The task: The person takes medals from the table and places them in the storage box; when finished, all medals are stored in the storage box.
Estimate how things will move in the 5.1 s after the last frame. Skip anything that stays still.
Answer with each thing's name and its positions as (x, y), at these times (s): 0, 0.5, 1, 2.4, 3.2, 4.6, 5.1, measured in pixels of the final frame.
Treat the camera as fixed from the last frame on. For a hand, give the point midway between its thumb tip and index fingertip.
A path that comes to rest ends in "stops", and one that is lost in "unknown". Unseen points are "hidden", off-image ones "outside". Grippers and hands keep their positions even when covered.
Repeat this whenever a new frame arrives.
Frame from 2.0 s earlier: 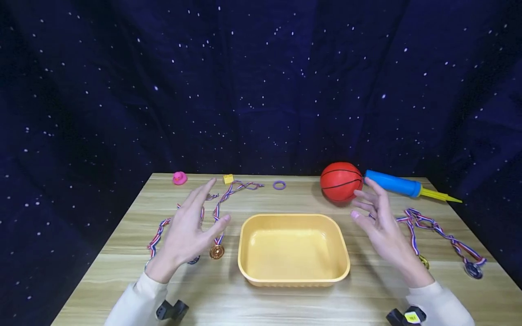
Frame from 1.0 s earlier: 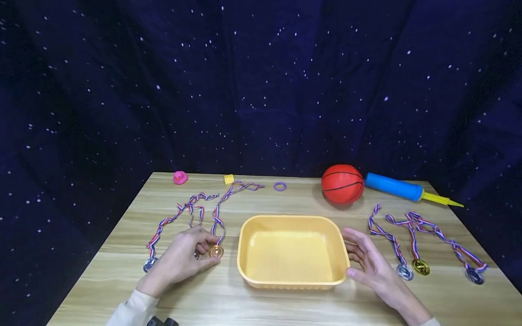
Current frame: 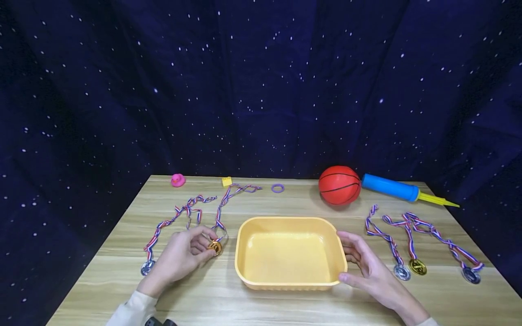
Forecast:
bronze medal with striped ribbon: (214, 247) (215, 227) (216, 192) (267, 129) (309, 147) (309, 256) (304, 261)
left hand: (213, 245) (213, 223) (213, 190) (263, 128) (303, 147) (299, 248) (296, 246)

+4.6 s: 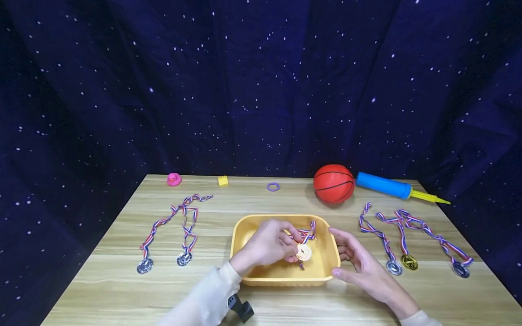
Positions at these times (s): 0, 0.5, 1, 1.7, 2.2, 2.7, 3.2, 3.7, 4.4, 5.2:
silver medal with striped ribbon: (184, 259) (184, 259) (184, 259) (184, 259) (184, 259) (184, 258) (187, 257) (188, 259) (195, 259) (197, 200)
left hand: (294, 246) (291, 243) (276, 217) (216, 218) (197, 239) (189, 252) (189, 256) (190, 257) (196, 257) (192, 199)

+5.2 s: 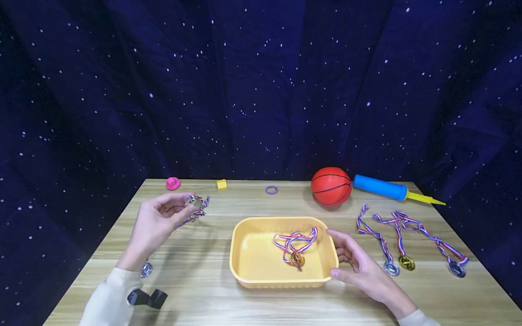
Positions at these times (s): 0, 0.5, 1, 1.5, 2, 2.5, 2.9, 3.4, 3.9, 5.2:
silver medal with striped ribbon: (197, 203) (201, 163) (224, 142) (267, 156) (279, 199) (277, 235) (280, 257) (283, 273) stops
left hand: (191, 202) (197, 163) (219, 143) (259, 155) (275, 196) (274, 231) (276, 253) (274, 246) (255, 218) (152, 247)

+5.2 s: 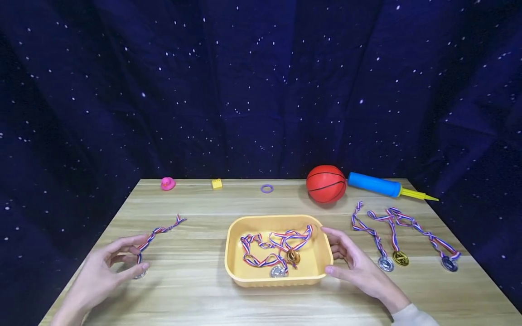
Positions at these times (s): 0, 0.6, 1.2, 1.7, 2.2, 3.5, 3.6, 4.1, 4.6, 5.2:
silver medal with striped ribbon: (139, 272) (142, 269) (141, 269) (155, 267) (164, 254) (201, 187) (207, 182) (244, 199) (255, 236) (247, 262)
left hand: (146, 249) (146, 265) (147, 265) (156, 264) (164, 251) (203, 190) (208, 186) (244, 201) (254, 236) (255, 249)

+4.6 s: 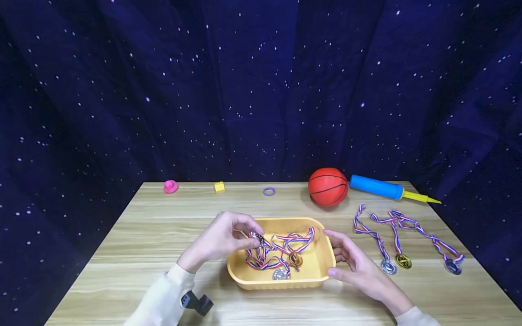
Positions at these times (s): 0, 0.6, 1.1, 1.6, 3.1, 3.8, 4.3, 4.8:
silver medal with striped ribbon: (257, 238) (250, 265) stops
left hand: (257, 238) (258, 251) (240, 231) (230, 245) stops
right hand: (319, 247) (320, 247) (319, 247) (319, 248) (377, 234) (378, 258) (376, 263) (374, 259)

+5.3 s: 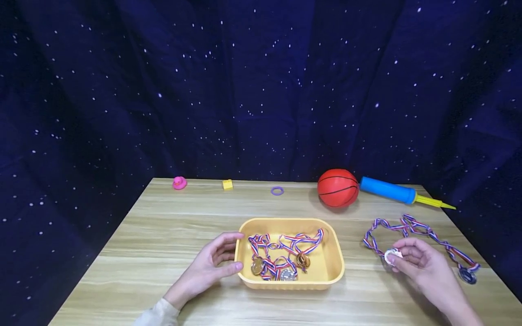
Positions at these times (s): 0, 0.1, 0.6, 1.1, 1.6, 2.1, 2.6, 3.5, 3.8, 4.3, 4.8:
silver medal with striped ribbon: (393, 257) (393, 252) (394, 213) (389, 183) (352, 180) (323, 214) (312, 236) (317, 261) stops
right hand: (383, 250) (383, 246) (385, 209) (382, 180) (345, 177) (318, 208) (307, 231) (301, 239) (316, 221) (377, 208) (401, 237)

